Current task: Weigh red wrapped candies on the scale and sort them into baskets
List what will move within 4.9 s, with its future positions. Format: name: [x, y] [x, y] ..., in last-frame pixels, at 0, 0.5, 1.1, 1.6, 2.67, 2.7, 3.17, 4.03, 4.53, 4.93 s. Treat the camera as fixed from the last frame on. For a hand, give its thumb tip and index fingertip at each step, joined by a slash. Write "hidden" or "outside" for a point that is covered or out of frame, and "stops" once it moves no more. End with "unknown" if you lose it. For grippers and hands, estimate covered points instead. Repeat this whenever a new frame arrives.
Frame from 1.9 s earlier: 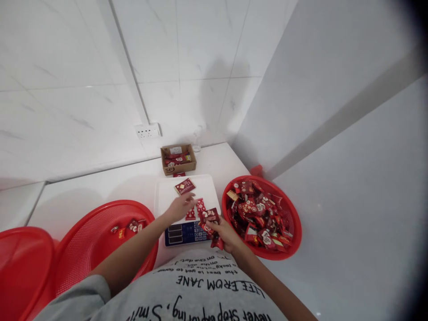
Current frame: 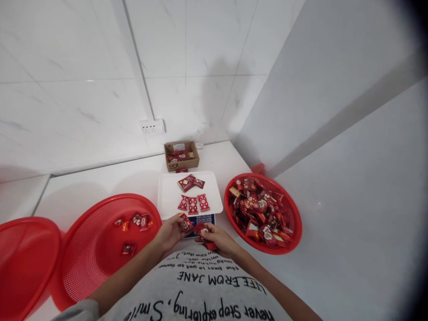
red plastic mesh basket: [107, 250] [107, 250] [107, 250] [107, 250] [107, 250] [107, 250] [107, 250] [97, 213] [82, 186] [82, 186]
red plastic mesh basket: [23, 265] [23, 265] [23, 265] [23, 265] [23, 265] [23, 265] [23, 265] [23, 265] [23, 265] [84, 258]
dark red and black candy: hidden hidden [208, 231] [213, 198] [196, 192] stops
bright red square packet: hidden hidden hidden hidden hidden hidden [201, 227] [219, 225] [220, 225] [215, 225]
left hand: [185, 221]/[186, 217] [198, 224]/[196, 228] [180, 211]/[178, 218] [178, 213]/[178, 219] [190, 214]/[189, 221] [190, 213]/[190, 220] [200, 234]/[198, 215] [145, 209]/[142, 200] unknown
right hand: [199, 233]/[199, 228] [197, 231]/[196, 224] [210, 216]/[205, 223] [209, 194]/[206, 195] [190, 221]/[186, 215] [191, 223]/[187, 216] [199, 233]/[193, 225] [214, 223]/[216, 219] [216, 225]/[218, 222] [210, 224]/[211, 222]

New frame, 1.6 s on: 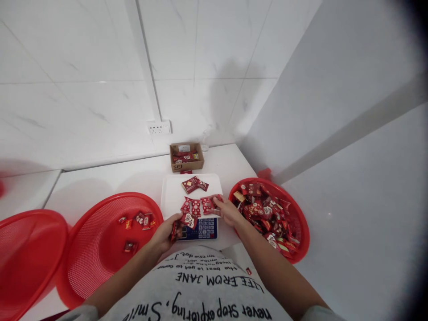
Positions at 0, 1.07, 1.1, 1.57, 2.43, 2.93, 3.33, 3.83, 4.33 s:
red plastic mesh basket: [112, 247] [112, 247] [112, 247] [112, 247] [102, 210] [89, 183] [89, 183] [89, 183] [87, 186]
red plastic mesh basket: [28, 259] [28, 259] [28, 259] [28, 259] [28, 259] [28, 259] [87, 254] [115, 252] [113, 257]
dark red and black candy: [217, 202] [199, 194] stops
bright red square packet: hidden hidden hidden [204, 230] [222, 229] [223, 230] [217, 229] [223, 231] [222, 232]
left hand: [181, 214]/[180, 221] [193, 216]/[191, 223] [193, 216]/[192, 223] [202, 238]/[201, 218] [148, 208]/[146, 199] unknown
right hand: [212, 197]/[209, 198] [193, 224]/[188, 217] [193, 225]/[189, 218] [201, 237]/[195, 228] [216, 227]/[218, 223] [218, 229]/[220, 226] [213, 227]/[214, 226] [217, 230]/[218, 227] [217, 231]/[218, 228]

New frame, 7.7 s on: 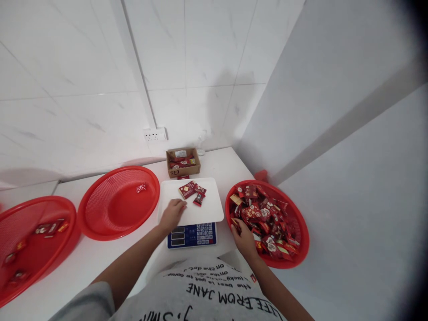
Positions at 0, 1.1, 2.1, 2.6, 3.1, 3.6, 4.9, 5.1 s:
bright red square packet: [236, 226] [235, 225] [235, 226] [224, 217] [210, 223] [186, 224] [182, 204] [182, 204]
dark red packet with white emblem: hidden hidden hidden hidden [220, 223] [208, 212] [198, 209] [198, 209]
left hand: [184, 206]/[186, 204] [195, 202]/[200, 195] [154, 207]/[151, 201] [190, 221]/[190, 216] [214, 224]/[209, 223] [187, 224]/[185, 223] [191, 233]/[191, 221] [191, 234]/[192, 222]
right hand: [233, 225]/[231, 219] [233, 225]/[230, 219] [233, 226]/[231, 220] [221, 219]/[221, 215] [209, 224]/[208, 219] [203, 213]/[208, 203] [250, 238]/[252, 226] [252, 237]/[251, 229]

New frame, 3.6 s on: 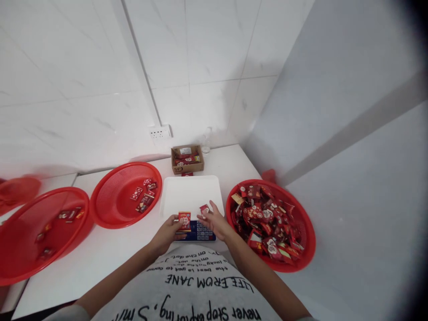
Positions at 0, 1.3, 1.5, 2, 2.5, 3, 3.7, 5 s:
bright red square packet: [185, 220] [181, 201] stops
dark red packet with white emblem: [205, 210] [195, 206] stops
red and yellow candy packet: hidden hidden hidden [240, 217] [195, 233] [186, 210] stops
long cream snack packet: hidden hidden hidden hidden [236, 200] [236, 200] [237, 200] [201, 208]
left hand: [186, 220]/[185, 219] [190, 229]/[191, 217] [190, 230]/[192, 218] [206, 233]/[207, 223] [201, 236]/[203, 231] [188, 212]/[184, 205] [186, 227]/[188, 216] [191, 221]/[194, 210]
right hand: [203, 211]/[209, 201] [251, 238]/[254, 227] [253, 238]/[252, 229] [246, 216]/[247, 224] [197, 231]/[198, 229] [218, 222]/[219, 218] [234, 207]/[238, 198] [209, 220]/[209, 209]

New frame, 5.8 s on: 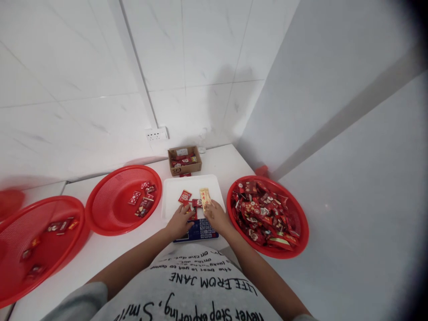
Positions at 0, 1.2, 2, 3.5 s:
left hand: [191, 224]/[196, 215] [195, 236]/[198, 233] [192, 237]/[196, 234] [203, 215]/[204, 224]
right hand: [207, 213]/[206, 205] [233, 216]/[230, 213] [236, 210]/[238, 204] [213, 206]/[217, 220]

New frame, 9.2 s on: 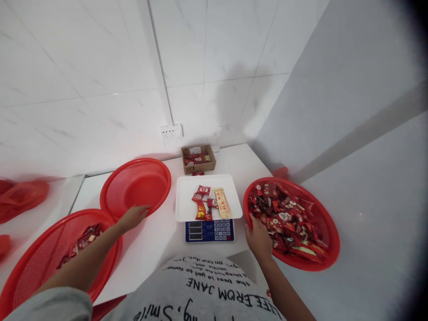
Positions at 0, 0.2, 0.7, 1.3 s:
red and yellow candy packet: [202, 211] [202, 211] [202, 209] [199, 230]
left hand: [147, 210]/[151, 208] [167, 207]/[167, 199] [202, 223]/[211, 218] [200, 232]/[200, 224]
right hand: [249, 224]/[251, 215] [249, 224]/[251, 214] [227, 225]/[225, 212] [204, 238]/[205, 238]

